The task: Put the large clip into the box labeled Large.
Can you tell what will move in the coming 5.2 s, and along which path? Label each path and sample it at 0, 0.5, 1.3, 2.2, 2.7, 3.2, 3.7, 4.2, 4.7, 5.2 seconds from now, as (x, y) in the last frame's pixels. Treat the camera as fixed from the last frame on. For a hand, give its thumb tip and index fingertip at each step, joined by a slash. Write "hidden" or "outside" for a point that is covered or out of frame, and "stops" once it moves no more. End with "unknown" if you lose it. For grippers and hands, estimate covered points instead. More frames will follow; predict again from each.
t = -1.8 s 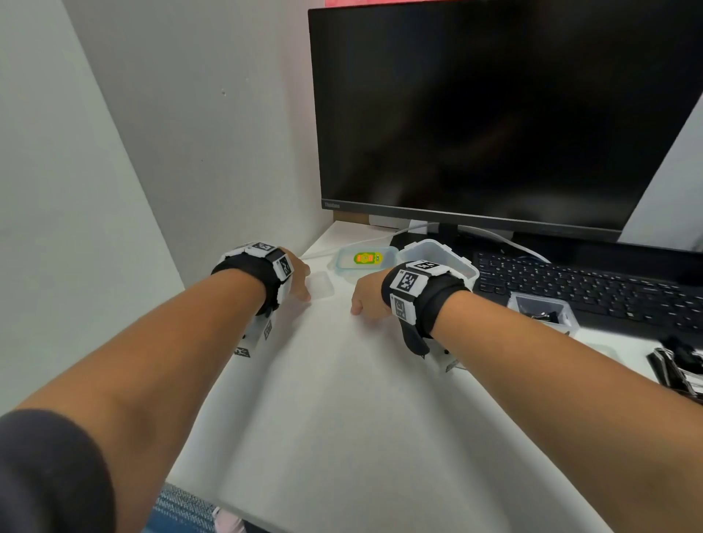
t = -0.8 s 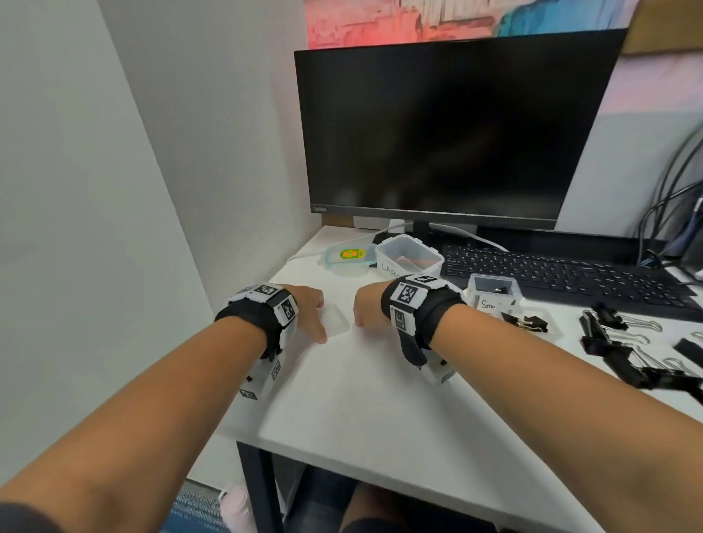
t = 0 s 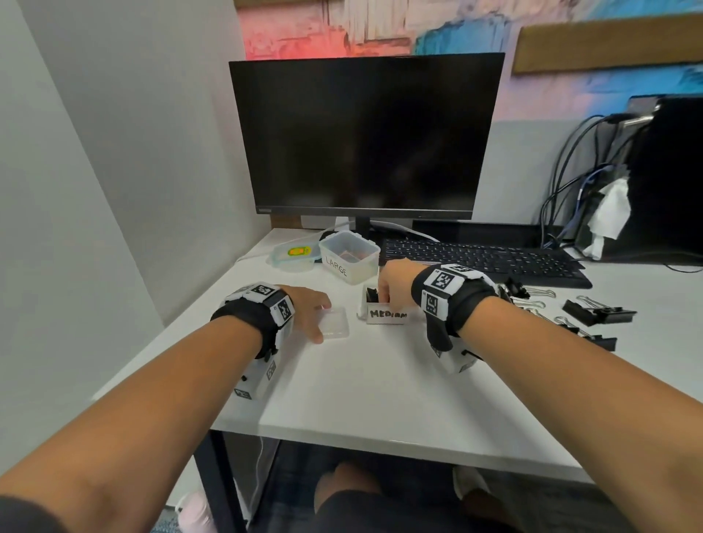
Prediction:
clear box labeled MEDIUM in bold capitals, holding black clips: (383, 307) (388, 312) (391, 317) (446, 276) (452, 281) (448, 282) (451, 281) (446, 280) stops
left hand: (320, 337)/(325, 305) (372, 326)/(368, 285) (379, 338)/(379, 291) (436, 287)/(430, 254) (441, 290)/(436, 263) (440, 295)/(436, 261) (442, 297)/(437, 261) (437, 297)/(432, 263) stops
right hand: (391, 304)/(386, 295) (401, 318)/(392, 284) (412, 331)/(402, 287) (462, 286)/(456, 257) (470, 291)/(462, 264) (466, 295)/(459, 267) (468, 296)/(458, 267) (462, 295)/(454, 265) stops

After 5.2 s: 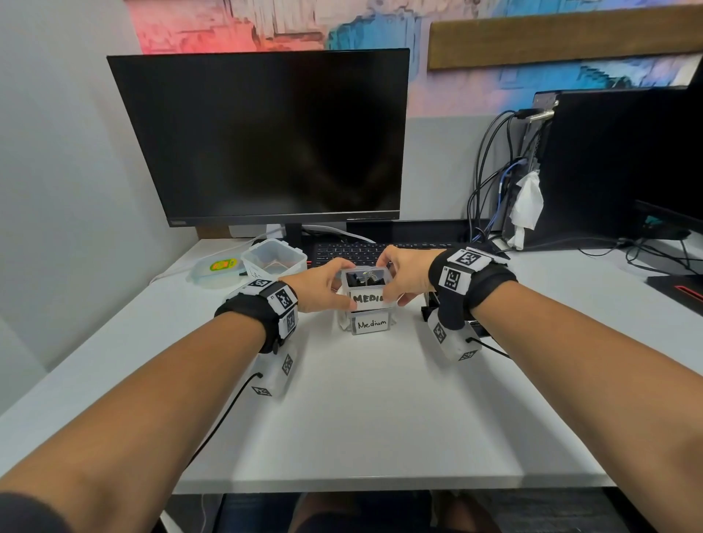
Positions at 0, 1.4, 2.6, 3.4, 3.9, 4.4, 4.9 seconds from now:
left hand: (357, 305)/(354, 270) (347, 323)/(350, 267) (346, 320)/(348, 268) (352, 313)/(348, 270) (355, 301)/(347, 267) (353, 308)/(345, 272) (361, 288)/(348, 269)

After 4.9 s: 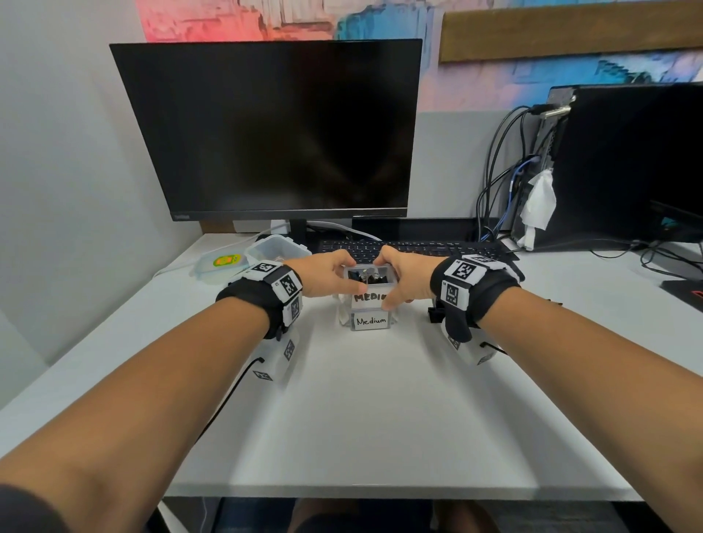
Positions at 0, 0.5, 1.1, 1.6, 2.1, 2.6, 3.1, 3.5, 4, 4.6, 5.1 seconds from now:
left hand: (367, 288)/(354, 267) (372, 284)/(358, 257) (373, 285)/(367, 263) (374, 287)/(368, 264) (373, 287)/(367, 263) (374, 288)/(367, 264) (373, 287)/(368, 265) (373, 285)/(366, 263) (355, 308)/(349, 261) (338, 306)/(334, 289) (339, 288)/(343, 299)
right hand: (380, 307)/(375, 269) (394, 273)/(390, 292) (388, 270)/(386, 296) (387, 270)/(390, 288) (385, 272)/(394, 291) (386, 270)/(392, 283) (386, 274)/(395, 277) (384, 272)/(392, 276) (350, 283)/(364, 265) (356, 291)/(361, 261) (356, 290)/(359, 261)

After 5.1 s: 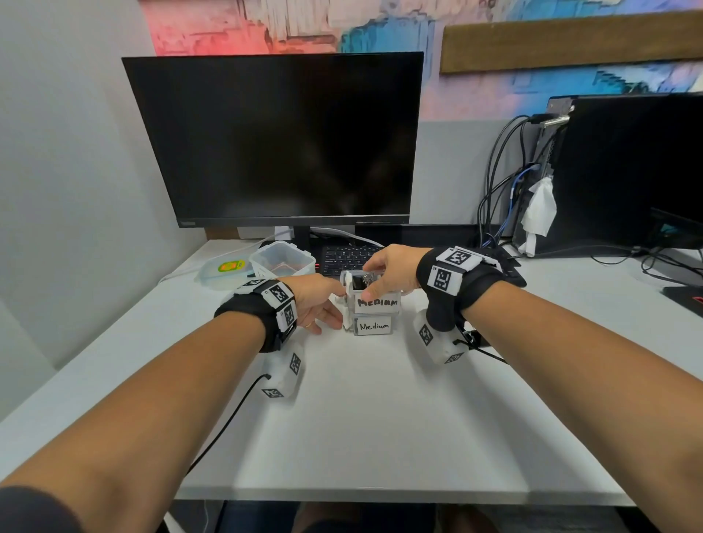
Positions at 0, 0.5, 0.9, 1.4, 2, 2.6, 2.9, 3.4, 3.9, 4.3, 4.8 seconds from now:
small clear plastic lid: hidden hidden hidden hidden hidden hidden hidden (268, 344) (284, 334) (295, 317) (305, 316)
clear box labeled MEDIUM in bold capitals, holding black clips: (375, 293) (375, 293) (374, 293) (376, 294) (375, 295) (375, 294) (374, 293) (375, 294) (373, 295) (359, 296) (358, 299)
left hand: (343, 294)/(347, 305) (343, 298)/(354, 309) (344, 299)/(346, 312) (346, 296)/(354, 302) (359, 285)/(349, 293) (357, 274)/(346, 288) (339, 279)/(331, 285) (265, 358)/(265, 327) (265, 348)/(282, 313) (281, 327)/(284, 296) (307, 347)/(314, 308)
right hand: (360, 296)/(363, 267) (366, 296)/(364, 265) (367, 296)/(363, 266) (366, 296)/(363, 267) (366, 298)/(363, 267) (366, 299)/(364, 268) (365, 296)/(365, 264) (359, 278)/(363, 276) (371, 281)/(366, 273) (361, 280)/(355, 275) (387, 277)/(381, 272)

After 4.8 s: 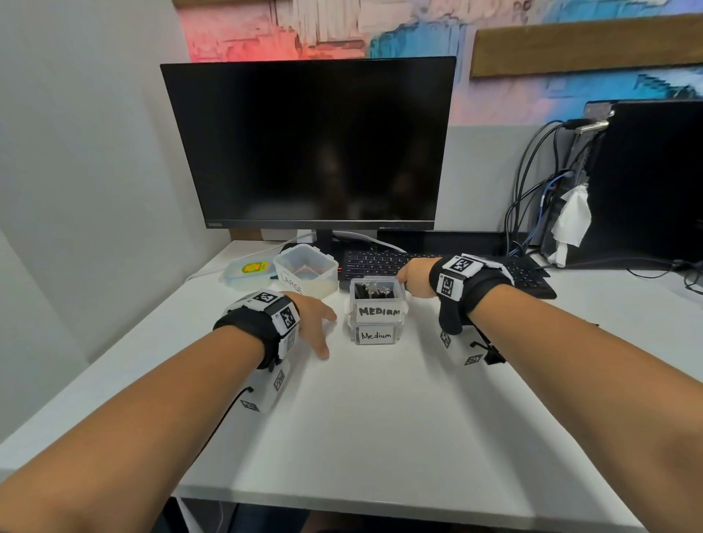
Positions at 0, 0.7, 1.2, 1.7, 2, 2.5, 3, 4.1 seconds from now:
clear box labeled Small: hidden hidden (402, 274) (383, 266) (383, 276) stops
left hand: (329, 353)/(336, 313) (321, 361)/(336, 320) (364, 329)/(345, 272) (372, 314)/(360, 266) (372, 315)/(363, 265) (373, 311)/(360, 249) (365, 310)/(364, 254) (342, 311)/(348, 290)
right hand: (412, 284)/(405, 279) (411, 308)/(411, 301) (418, 271)/(422, 268) (405, 261)/(407, 261) (401, 273)/(407, 272) (396, 282)/(402, 279) (393, 279)/(401, 277) (372, 275)/(378, 250)

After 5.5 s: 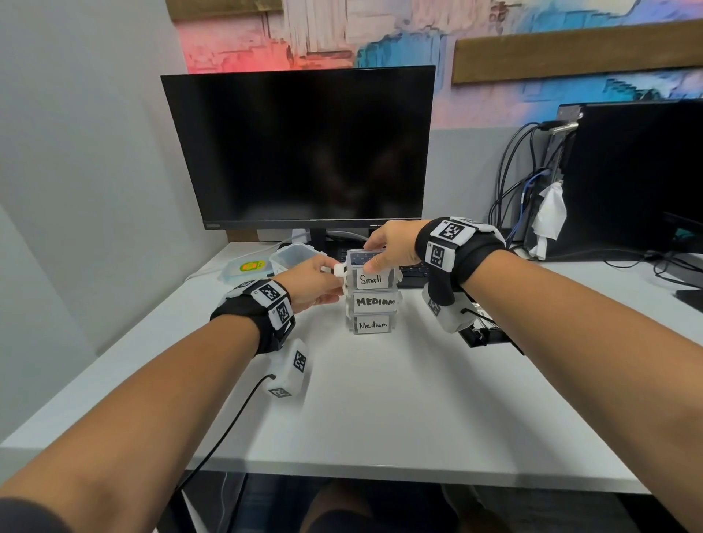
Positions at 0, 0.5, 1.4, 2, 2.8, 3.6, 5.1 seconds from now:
left hand: (344, 281)/(346, 271) (344, 269)/(348, 268) (374, 266)/(360, 246) (375, 265)/(359, 249) (375, 266)/(359, 249) (374, 266)/(359, 250) (311, 272)/(309, 274)
right hand: (362, 267)/(368, 245) (362, 267)/(368, 246) (391, 273)/(389, 238) (405, 282)/(400, 287) (398, 266)/(398, 273) (407, 264)/(400, 276) (372, 252)/(376, 254)

